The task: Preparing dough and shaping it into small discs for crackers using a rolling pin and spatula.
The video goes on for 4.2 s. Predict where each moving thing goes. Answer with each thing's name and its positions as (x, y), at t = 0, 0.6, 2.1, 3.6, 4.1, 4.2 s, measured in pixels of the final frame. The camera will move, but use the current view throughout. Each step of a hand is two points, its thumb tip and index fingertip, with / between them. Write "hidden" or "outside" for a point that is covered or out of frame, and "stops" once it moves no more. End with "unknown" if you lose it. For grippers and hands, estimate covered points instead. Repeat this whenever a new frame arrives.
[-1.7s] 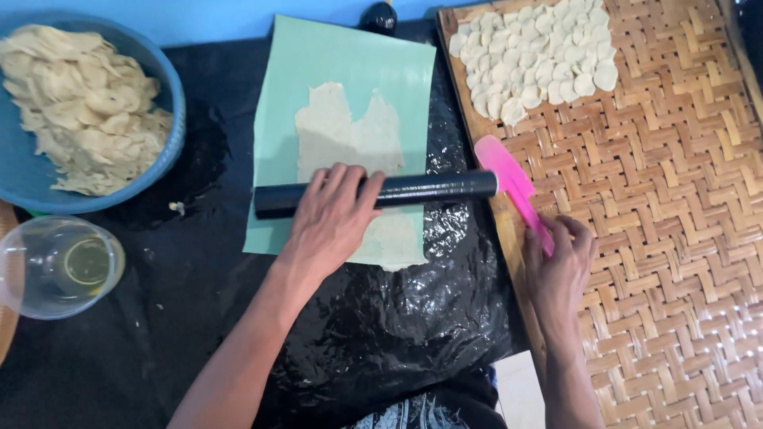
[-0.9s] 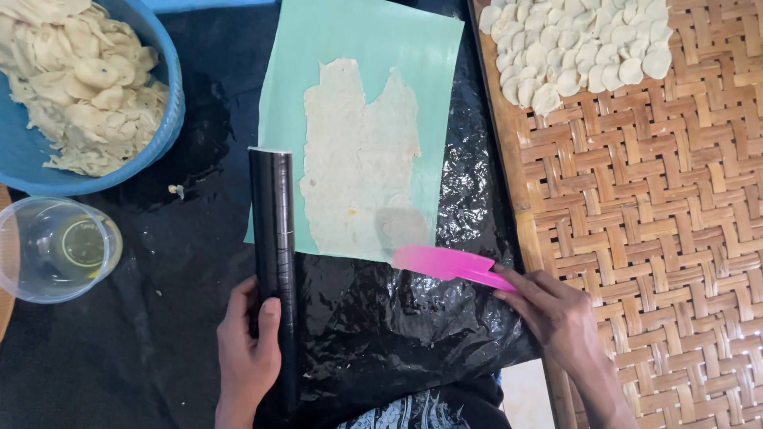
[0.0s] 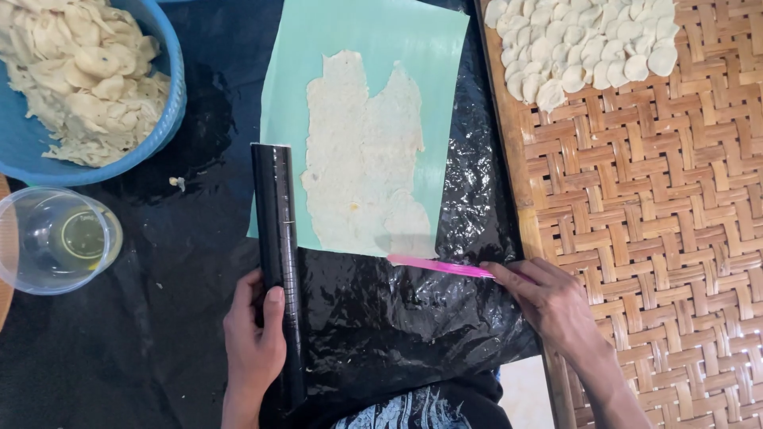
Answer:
black rolling pin: (279, 274) (278, 276) (269, 279) (396, 186) (401, 191) (401, 206)
pink spatula: (465, 269) (482, 273) (456, 294) (561, 195) (568, 201) (566, 206)
left hand: (278, 288)/(276, 277) (276, 288)/(279, 279) (267, 291)/(271, 279) (417, 203)/(401, 154) (416, 222)/(397, 169) (414, 245)/(397, 194)
right hand: (509, 286)/(488, 260) (523, 297)/(510, 270) (477, 307)/(476, 292) (563, 242)/(572, 227) (570, 246)/(574, 230) (569, 249)/(576, 233)

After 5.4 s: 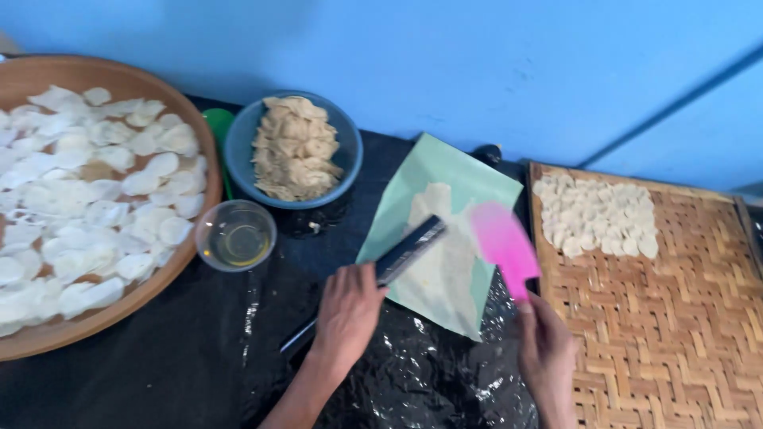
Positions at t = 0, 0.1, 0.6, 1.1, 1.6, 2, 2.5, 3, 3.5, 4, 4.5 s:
black rolling pin: (362, 287) (323, 286) (305, 268) (307, 253) stops
pink spatula: (515, 265) (453, 234) (341, 151) (321, 170) (323, 178) (328, 182) (332, 182) (341, 150) (316, 169) (320, 179) (310, 185)
left hand: (388, 290)/(373, 269) (352, 281)/(332, 263) (334, 266)/(307, 248) (340, 250)/(294, 215) (341, 245)/(304, 207) (340, 244)/(304, 206) (340, 243)/(304, 203) (339, 240)/(306, 202) (337, 240)/(304, 198) stops
right hand: (533, 308)/(532, 298) (479, 274)/(477, 256) (366, 162)/(349, 143) (355, 181)/(330, 159) (343, 185)/(324, 178) (344, 187)/(337, 193) (351, 180)/(342, 190) (368, 169)/(350, 151) (346, 177)/(345, 155) (359, 202)/(332, 158) (322, 194)/(322, 181)

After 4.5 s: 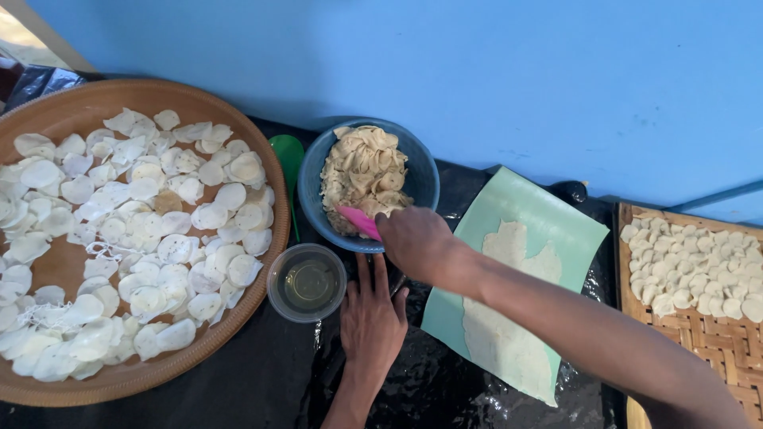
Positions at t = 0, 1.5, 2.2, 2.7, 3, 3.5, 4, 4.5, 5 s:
pink spatula: (379, 231) (431, 225) (381, 225) (380, 216) (389, 216) (375, 218) (377, 208) (373, 215) (380, 209)
right hand: (392, 243)/(391, 227) (456, 232)/(438, 223) (396, 227)/(394, 227) (388, 214)/(378, 215) (401, 215)/(391, 217) (384, 217)/(370, 207) (386, 204)/(380, 210) (382, 217)/(368, 203) (381, 206)/(374, 200)

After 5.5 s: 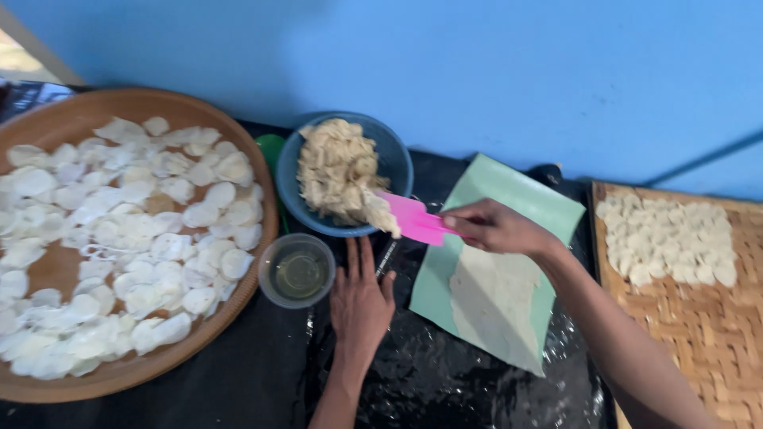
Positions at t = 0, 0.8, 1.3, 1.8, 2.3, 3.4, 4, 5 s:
black rolling pin: (364, 298) (425, 315) (456, 364) (423, 392) (448, 383) (470, 327) (475, 325) (480, 357)
pink spatula: (433, 225) (567, 299) (584, 306) (636, 323) (626, 324) stops
green plastic mat: (497, 259) (513, 263) (506, 273) (491, 273) stops
small lump of dough: (380, 214) (451, 341) stops
left hand: (393, 275)/(361, 233) (423, 309)/(398, 298) (452, 361)/(433, 347) (420, 384)/(410, 353) (426, 388)/(422, 331) (460, 332)/(441, 293) (461, 333)/(442, 301) (472, 398)/(458, 340)
right hand: (448, 223)/(449, 239) (565, 322)/(576, 314) (590, 325)/(597, 317) (639, 344)/(651, 340) (638, 347)/(653, 335) (494, 319)/(497, 281) (512, 254)/(523, 230) (509, 362)/(528, 324)

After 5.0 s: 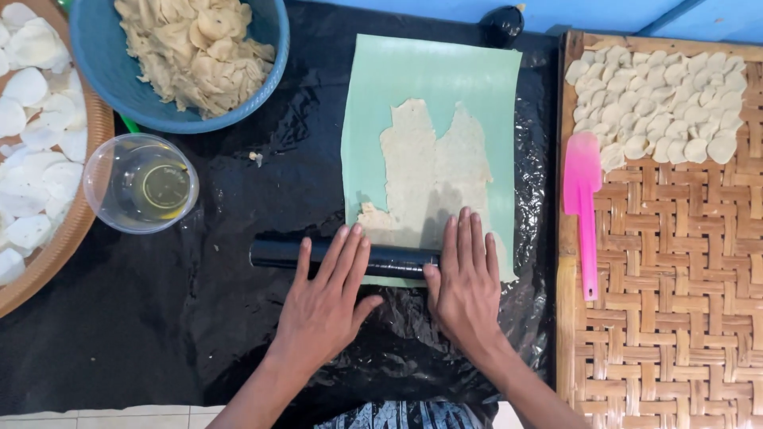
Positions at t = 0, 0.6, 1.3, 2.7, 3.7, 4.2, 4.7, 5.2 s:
black rolling pin: (372, 260) (373, 300) (358, 238) (370, 207) (397, 238) (384, 207) (390, 218) (391, 235)
left hand: (381, 300)/(365, 240) (366, 322)/(358, 280) (363, 221)/(332, 178) (363, 189)/(333, 149) (392, 262)/(371, 232) (373, 181)/(346, 136) (385, 207)/(354, 161) (386, 248)/(356, 204)
right hand: (428, 261)/(457, 217) (442, 320)/(445, 289) (406, 200)/(403, 156) (404, 175)/(408, 129) (430, 217)/(433, 184) (402, 160)/(410, 113) (410, 185)/(421, 139) (420, 222)/(438, 173)

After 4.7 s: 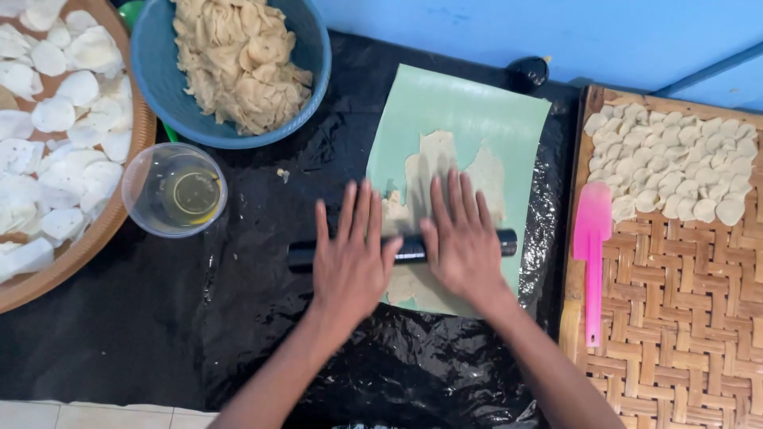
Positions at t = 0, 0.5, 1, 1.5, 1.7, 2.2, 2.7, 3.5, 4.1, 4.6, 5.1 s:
black rolling pin: (403, 250) (403, 268) (401, 307) (413, 332) (415, 288) (418, 311) (417, 304) (412, 313) (408, 367) (412, 380) (424, 373)
pink spatula: (593, 256) (593, 256) (593, 256) (593, 256) (593, 256) (593, 256) (593, 256) (593, 256) (593, 256) (605, 252) (603, 291)
left hand: (399, 239)/(373, 192) (396, 280)/(372, 234) (387, 361)/(380, 315) (371, 351)/(370, 314) (387, 310)/(383, 269) (394, 339)/(378, 291) (402, 330)/(380, 279) (394, 351)/(378, 301) (374, 381)/(342, 331) (376, 397)/(348, 356) (382, 360)/(361, 321)
right hand: (425, 220)/(439, 175) (432, 257)/(455, 211) (442, 343)/(454, 300) (462, 335)/(473, 309) (453, 257)/(466, 229) (447, 310)/(469, 263) (446, 302)/(468, 255) (443, 325)/(467, 282) (459, 415)/(458, 388) (613, 292)/(625, 291) (603, 333)/(623, 327)

